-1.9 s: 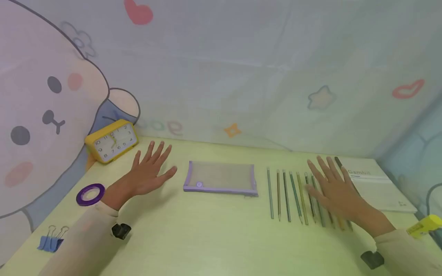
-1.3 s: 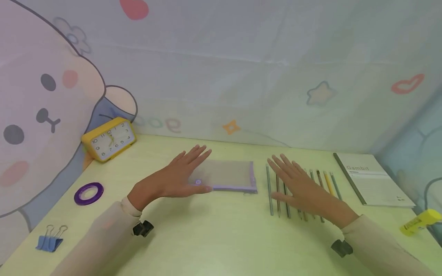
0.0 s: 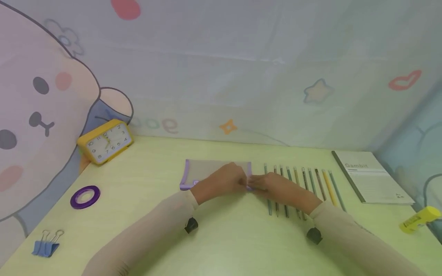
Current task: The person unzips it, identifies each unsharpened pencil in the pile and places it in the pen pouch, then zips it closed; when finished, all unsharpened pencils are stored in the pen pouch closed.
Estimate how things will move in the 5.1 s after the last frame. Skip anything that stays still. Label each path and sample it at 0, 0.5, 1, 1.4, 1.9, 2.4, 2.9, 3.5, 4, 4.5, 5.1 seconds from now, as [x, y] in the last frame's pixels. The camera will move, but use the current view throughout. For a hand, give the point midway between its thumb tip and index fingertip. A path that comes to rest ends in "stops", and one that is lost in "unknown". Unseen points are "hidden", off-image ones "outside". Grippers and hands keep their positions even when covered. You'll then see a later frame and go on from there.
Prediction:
translucent purple zip pen pouch: [217, 174] [216, 172] [221, 172] [223, 171] [223, 166] [223, 170] [223, 169] [225, 177] stops
yellow unsharpened pencil: [331, 193] [331, 193] [331, 193] [331, 193] [331, 193] [331, 193] [331, 193] [331, 193] [331, 193] [334, 206] [290, 200]
left hand: [243, 185] [243, 174] [229, 171] [206, 171] [177, 165] [195, 170] [208, 166] [217, 170] stops
right hand: [245, 184] [250, 176] [252, 175] [252, 173] [256, 169] [255, 168] [255, 168] [259, 164] [317, 167] [323, 190] unknown

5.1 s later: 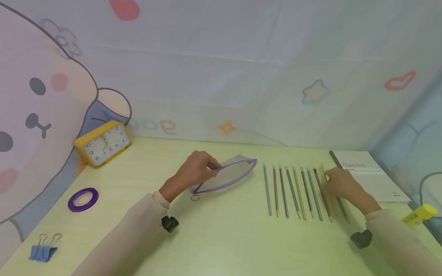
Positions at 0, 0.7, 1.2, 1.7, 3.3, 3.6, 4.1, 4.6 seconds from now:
yellow unsharpened pencil: [291, 193] [240, 186] [230, 179] hidden hidden hidden hidden hidden
light teal unsharpened pencil: [314, 195] [314, 195] [314, 195] [314, 195] [304, 170] [267, 183] [236, 179] hidden
left hand: [218, 169] [226, 169] [226, 169] [224, 167] stops

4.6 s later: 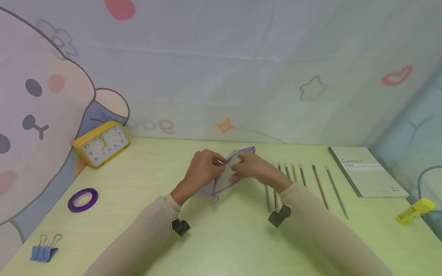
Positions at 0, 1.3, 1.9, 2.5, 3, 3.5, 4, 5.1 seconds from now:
olive-yellow unsharpened pencil: [297, 189] [299, 192] [297, 184] [250, 183] [228, 171] hidden hidden hidden
right hand: [232, 161] [292, 182] [289, 178] [244, 165] [227, 165] [245, 156] [276, 170] [275, 183]

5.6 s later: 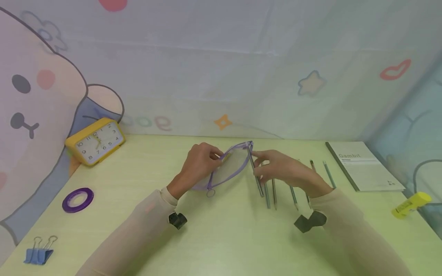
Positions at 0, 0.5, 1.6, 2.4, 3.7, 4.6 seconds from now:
dark striped unsharpened pencil: [256, 172] [229, 167] [224, 161] [224, 160] hidden hidden
light teal unsharpened pencil: [266, 184] [266, 184] [266, 184] [260, 180] [223, 166] hidden
right hand: [250, 161] [225, 163] [258, 169] [255, 177] [224, 165] [215, 191]

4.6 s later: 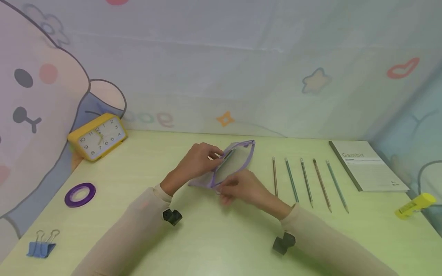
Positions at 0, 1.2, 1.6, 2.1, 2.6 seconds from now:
translucent purple zip pen pouch: [227, 165] [232, 158] [233, 154] [233, 153] [237, 157]
left hand: [223, 157] [206, 177] [213, 167] stops
right hand: [217, 188] [218, 174] [220, 162] [228, 160] [254, 156]

